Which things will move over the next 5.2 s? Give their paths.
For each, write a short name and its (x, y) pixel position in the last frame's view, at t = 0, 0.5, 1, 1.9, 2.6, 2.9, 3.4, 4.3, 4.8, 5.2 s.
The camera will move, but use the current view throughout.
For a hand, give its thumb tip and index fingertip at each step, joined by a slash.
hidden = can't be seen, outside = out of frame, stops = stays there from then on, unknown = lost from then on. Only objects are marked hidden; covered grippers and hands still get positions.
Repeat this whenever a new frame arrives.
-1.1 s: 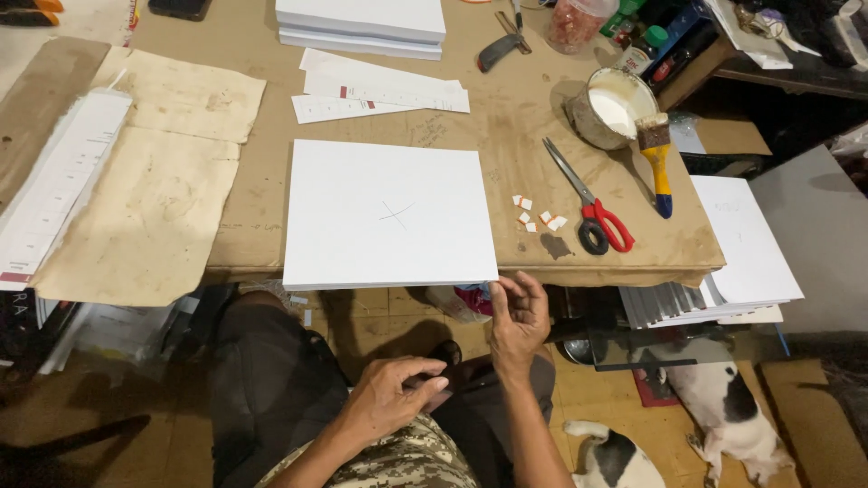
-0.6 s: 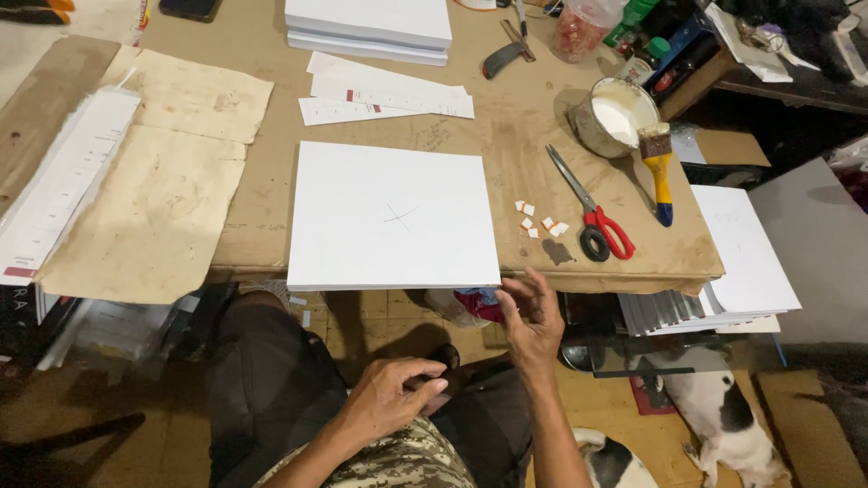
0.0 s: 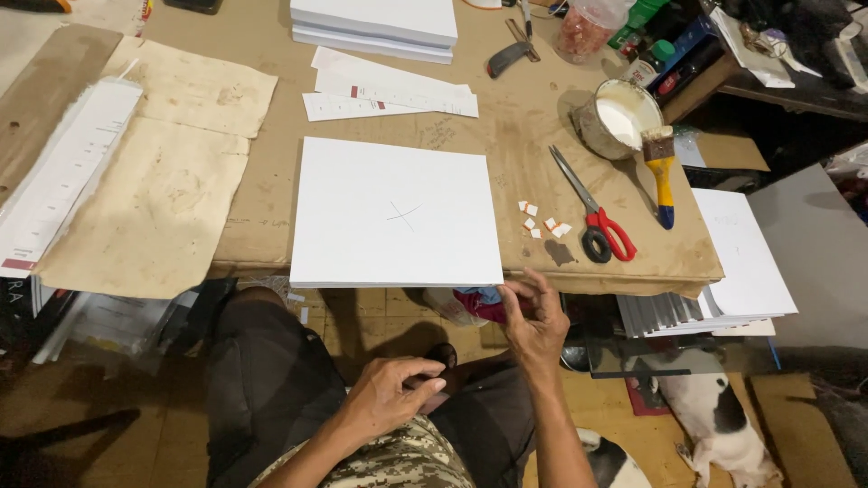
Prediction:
small white and orange fabric tab: (566, 228) (566, 228) (566, 228) (517, 276) (357, 318) (304, 294) (304, 284) stops
left hand: (443, 380)/(447, 366) (439, 381)/(441, 371) (418, 367)/(387, 393) (505, 294)/(500, 271) (337, 335)/(343, 324) (280, 310)/(283, 294) (284, 298)/(292, 284) (295, 301)/(279, 283) (287, 297)/(285, 289) (290, 294)/(286, 288)
right hand: (502, 292)/(523, 270) (497, 289)/(524, 268) (588, 232)/(596, 207) (528, 280)/(553, 245) (490, 304)/(503, 267) (575, 230)/(586, 221) stops

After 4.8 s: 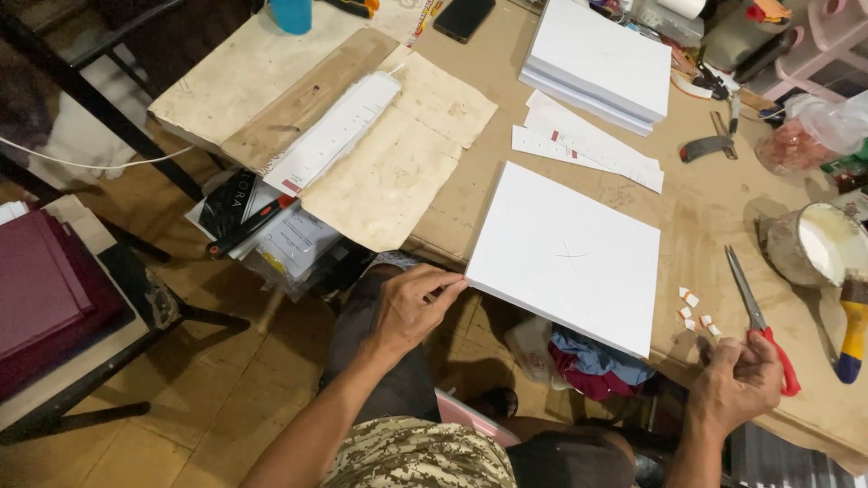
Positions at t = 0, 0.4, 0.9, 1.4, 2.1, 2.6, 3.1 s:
left hand: (463, 285)/(463, 279) (467, 284)/(463, 278) (471, 285)/(466, 277) (477, 288)/(470, 274) (473, 289)/(481, 275) (468, 290)/(474, 273) (469, 287)/(476, 269)
right hand: (738, 340)/(750, 335) (738, 341)/(750, 334) (739, 341)/(751, 333) (741, 351)/(761, 342) (627, 371)/(658, 344) (638, 368)/(669, 341) (633, 369)/(668, 338)

